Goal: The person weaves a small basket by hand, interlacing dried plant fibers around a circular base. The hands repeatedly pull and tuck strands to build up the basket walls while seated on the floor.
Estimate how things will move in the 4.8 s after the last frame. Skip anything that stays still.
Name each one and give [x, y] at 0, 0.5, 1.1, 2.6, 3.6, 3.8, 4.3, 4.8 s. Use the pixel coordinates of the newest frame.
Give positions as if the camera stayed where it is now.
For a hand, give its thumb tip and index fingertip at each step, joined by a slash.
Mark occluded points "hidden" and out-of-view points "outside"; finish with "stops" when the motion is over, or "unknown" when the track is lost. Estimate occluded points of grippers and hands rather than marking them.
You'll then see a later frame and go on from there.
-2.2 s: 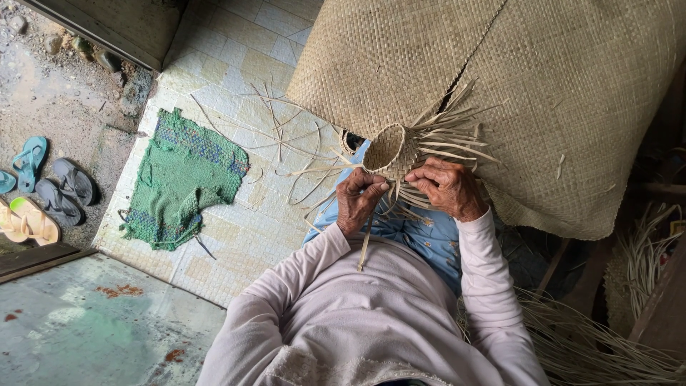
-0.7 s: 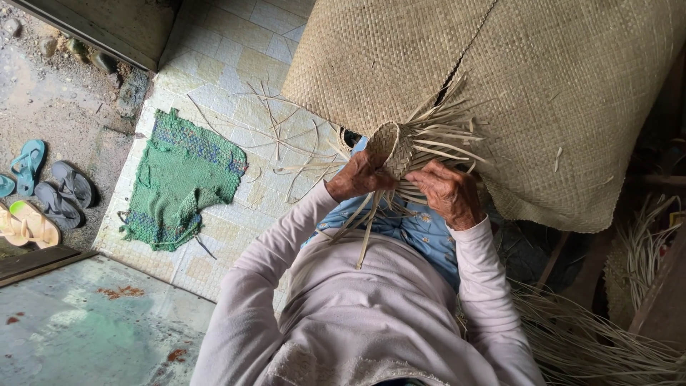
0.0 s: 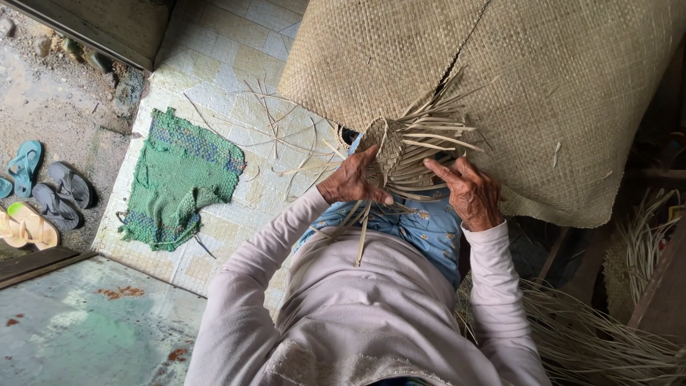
left hand: [393, 204]/[383, 161] [387, 187]/[370, 178] [391, 175]/[370, 177] [402, 169]/[381, 179] [390, 183]/[393, 168] [403, 191]/[406, 189] [386, 165]/[392, 154] [382, 173]/[378, 169]
right hand: [449, 174]/[427, 164] [477, 174]/[458, 163] [482, 179]/[467, 165] [439, 180]/[429, 185] [407, 177]/[411, 179] stops

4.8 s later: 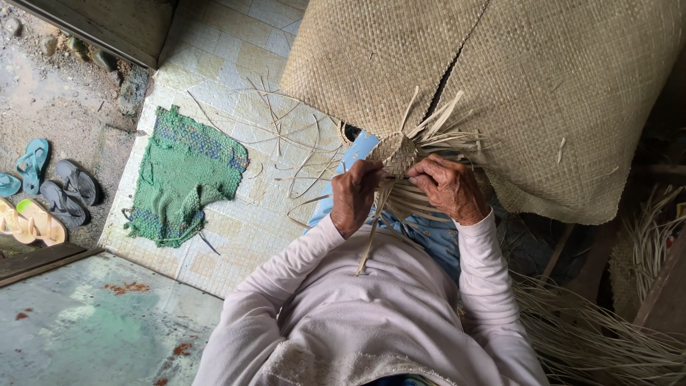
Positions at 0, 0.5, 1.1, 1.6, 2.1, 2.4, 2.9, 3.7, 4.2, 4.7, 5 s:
left hand: [384, 172]/[380, 168] [390, 182]/[386, 177] [388, 182]/[384, 179] [386, 181]/[384, 181] [392, 185]/[389, 183] [390, 188]/[387, 183] [389, 186]/[384, 188] [396, 185]/[387, 189] [390, 196]/[398, 160] [394, 201]/[383, 189] [395, 196]/[374, 192]
right hand: [411, 173]/[413, 177] [409, 174]/[412, 178] [411, 178]/[414, 180] [410, 177]/[415, 180] [411, 179]/[415, 182] [411, 181]/[416, 184] [409, 182]/[414, 184] [406, 184]/[411, 187] [405, 188]/[410, 190] [420, 190]/[409, 191] [424, 191]/[402, 189]

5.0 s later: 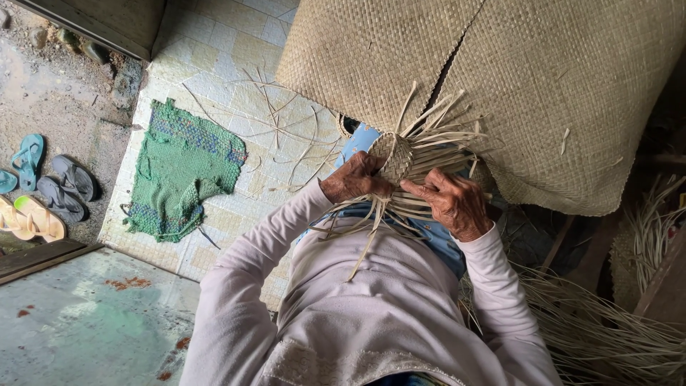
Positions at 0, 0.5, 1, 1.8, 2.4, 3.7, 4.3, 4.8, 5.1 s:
left hand: [395, 191]/[373, 187] [394, 189]/[371, 186] [393, 185]/[372, 185] [398, 186]/[367, 189] [401, 181]/[369, 185] [401, 168]/[378, 183] [395, 178]/[393, 153] [407, 196]/[403, 191] [408, 193]/[401, 188]
right hand: [424, 186]/[402, 184] [438, 189]/[410, 182] [451, 189]/[424, 180] [461, 193]/[437, 181] [494, 202]/[493, 192] [424, 179]/[414, 182] [416, 175]/[414, 180] stops

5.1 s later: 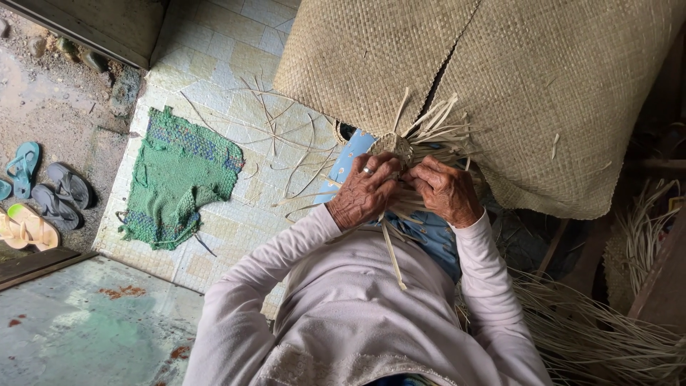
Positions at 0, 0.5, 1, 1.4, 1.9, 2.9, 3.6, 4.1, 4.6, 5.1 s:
left hand: [404, 194]/[398, 189] [403, 187]/[402, 188] [387, 174]/[392, 170] [378, 172]/[386, 161] [385, 181]/[385, 179] [391, 178]/[386, 177] [390, 176]/[388, 175] [390, 177]/[386, 176] [394, 174]/[385, 153] [397, 180]/[373, 182]

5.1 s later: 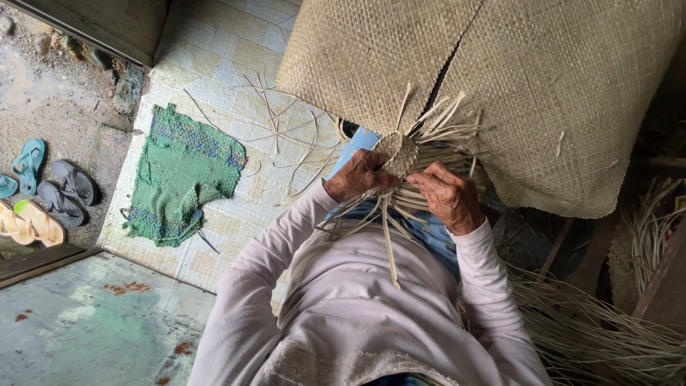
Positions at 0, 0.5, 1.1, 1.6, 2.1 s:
left hand: [399, 179]/[375, 182] [395, 186]/[372, 183] [400, 191]/[392, 173] [403, 189]/[377, 190] [401, 184]/[374, 189]
right hand: [412, 180]/[411, 181] [431, 184]/[406, 182] [456, 188]/[427, 179] [461, 190]/[436, 178] [481, 187]/[474, 175]

